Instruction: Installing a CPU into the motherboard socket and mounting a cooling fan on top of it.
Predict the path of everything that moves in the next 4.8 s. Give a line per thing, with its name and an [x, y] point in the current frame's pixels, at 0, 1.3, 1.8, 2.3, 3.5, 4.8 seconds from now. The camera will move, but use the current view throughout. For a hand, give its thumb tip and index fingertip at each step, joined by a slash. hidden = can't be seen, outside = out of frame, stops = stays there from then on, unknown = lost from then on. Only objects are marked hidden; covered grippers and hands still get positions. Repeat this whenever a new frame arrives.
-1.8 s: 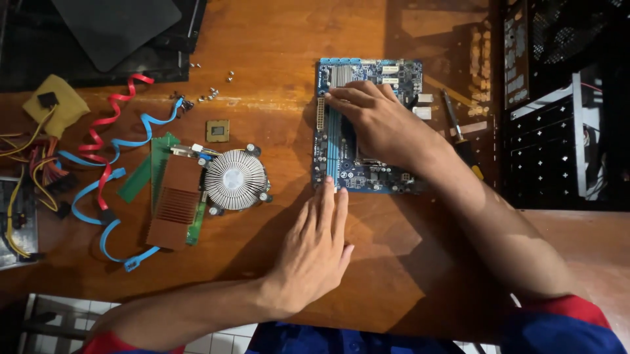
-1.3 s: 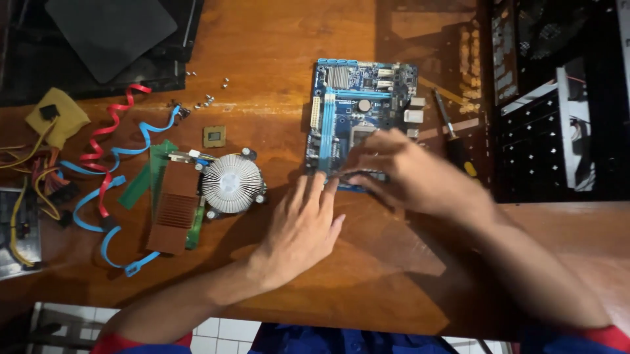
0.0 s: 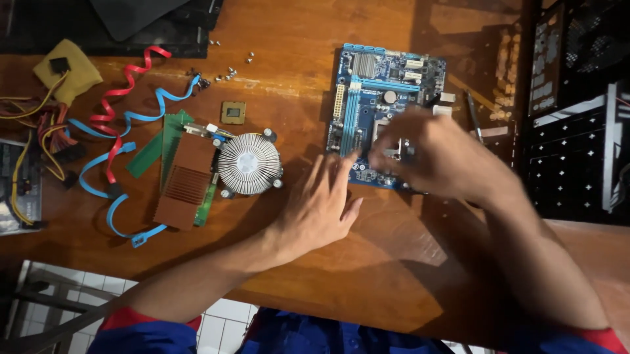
square CPU chip: [233, 112] [233, 112] [233, 112] [233, 112] [314, 112] [466, 112]
left hand: [357, 197]/[356, 154] [364, 200]/[374, 160] [359, 201]/[371, 159] [258, 122]/[247, 85] [312, 126]/[322, 88] [454, 128]/[480, 70]
right hand: [371, 168]/[375, 161] [395, 199]/[387, 196] [406, 148]/[394, 134] [448, 155]/[438, 127] [440, 139]/[426, 104] [465, 147]/[466, 80]

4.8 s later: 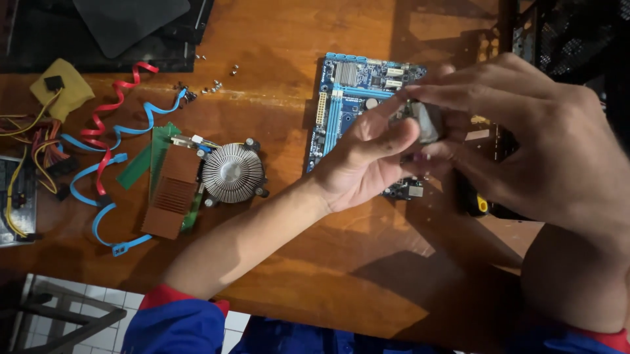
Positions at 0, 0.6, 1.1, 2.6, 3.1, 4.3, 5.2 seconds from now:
blue motherboard: [368, 125] [371, 126] [366, 130] [375, 141] [374, 167] [370, 171] [370, 171]
square CPU chip: [424, 122] [432, 80] [427, 119] [427, 113] [411, 125] [385, 138] [373, 150]
left hand: [410, 138]/[441, 80] [347, 129]/[380, 84] [353, 148]/[355, 106] [324, 148]/[329, 131] [320, 180]/[327, 153] [351, 304]/[337, 294] [414, 324]/[422, 315]
right hand: [425, 155]/[419, 91] [429, 103]/[435, 74] [436, 145]/[425, 109] [443, 124]/[422, 97] [426, 143]/[401, 109] [396, 149]/[372, 128] [381, 146]/[362, 131]

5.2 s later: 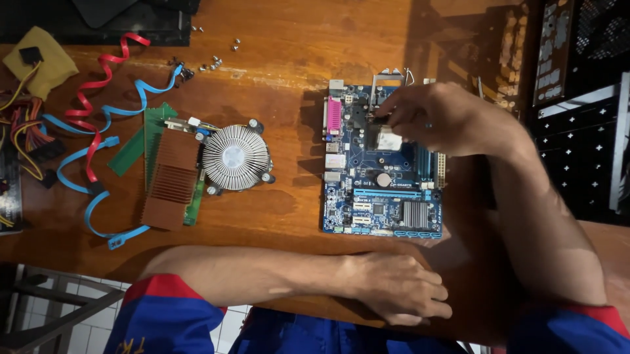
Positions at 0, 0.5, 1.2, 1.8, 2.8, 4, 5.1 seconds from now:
square CPU chip: [390, 139] [403, 125] [391, 135] [399, 127] [383, 137] stops
left hand: [426, 319]/[434, 309] [426, 318]/[435, 308] [413, 272]/[446, 269] [378, 276]/[419, 244] [378, 280]/[419, 245] [373, 282]/[418, 250] [370, 279]/[419, 249]
right hand: [401, 134]/[379, 117] [409, 117]/[396, 109] [396, 126]/[385, 120] [406, 117]/[394, 116] [389, 125]/[372, 122] [387, 148]/[374, 121] [383, 151]/[377, 131]

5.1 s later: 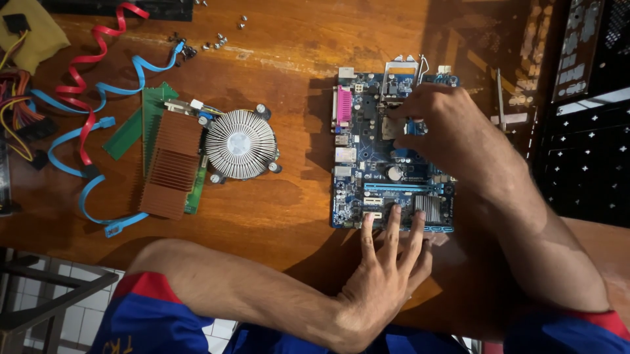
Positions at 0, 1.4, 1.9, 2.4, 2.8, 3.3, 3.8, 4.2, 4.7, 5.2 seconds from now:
square CPU chip: [393, 128] [405, 134] stops
left hand: [374, 273]/[426, 245] [389, 288]/[435, 240] [374, 192]/[380, 129] [387, 91]/[396, 81] [397, 96]/[396, 92] [395, 103]/[403, 92] [394, 101]/[422, 75] [399, 103]/[412, 93] [393, 121]/[416, 120] [378, 150]/[403, 142]
right hand: [396, 144]/[389, 121] [429, 99]/[427, 80] [427, 77]/[413, 72] [433, 90]/[425, 76] [439, 103]/[430, 85] [436, 101]/[429, 92] [439, 103]/[432, 91] [441, 105]/[432, 94] [445, 89]/[435, 86] [443, 89]/[433, 81]

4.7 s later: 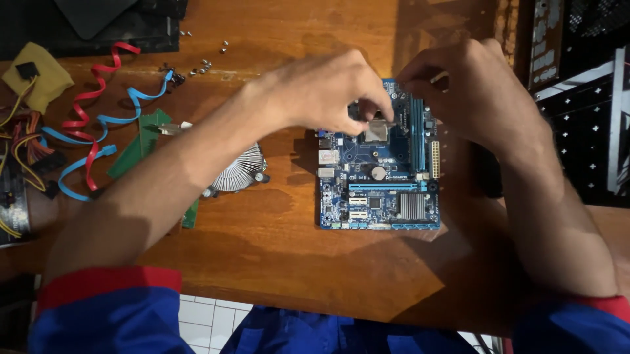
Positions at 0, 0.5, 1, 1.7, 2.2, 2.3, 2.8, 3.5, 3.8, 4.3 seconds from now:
left hand: [366, 120]/[388, 118] [360, 150]/[383, 140] [367, 159]/[383, 145] [373, 140]/[385, 111] [367, 136]/[376, 113] [362, 128]/[372, 112] [365, 131]/[375, 117] [372, 135]/[379, 120] [371, 131]/[382, 111] [369, 129]/[376, 116]
right hand: [411, 86]/[401, 84] [409, 86]/[398, 80] [413, 90]/[399, 82] [411, 134]/[401, 132] [409, 141]/[400, 137] [409, 150]/[402, 147] [399, 156]/[396, 149] [398, 158]/[397, 115] [399, 162]/[396, 116] [402, 159]/[398, 121]

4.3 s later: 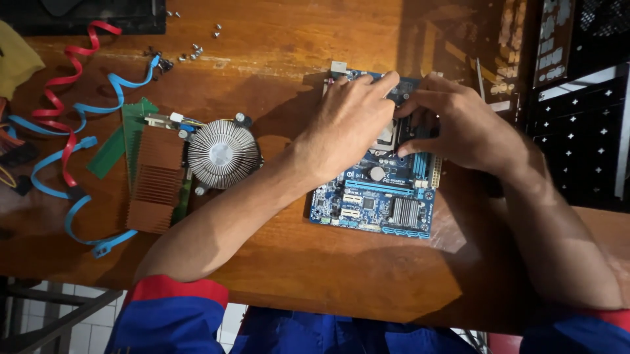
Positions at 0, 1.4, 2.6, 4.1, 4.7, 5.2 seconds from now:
black and yellow screwdriver: [483, 98] [483, 98] [483, 98] [464, 86] hidden hidden
left hand: [370, 126]/[378, 113] [356, 135]/[383, 92] [361, 149]/[367, 80] [446, 134]/[443, 131] unknown
right hand: [403, 158]/[400, 119] [395, 156]/[394, 113] [416, 147]/[410, 101] [488, 160]/[471, 128] [462, 124]/[456, 113] [422, 157]/[422, 122]

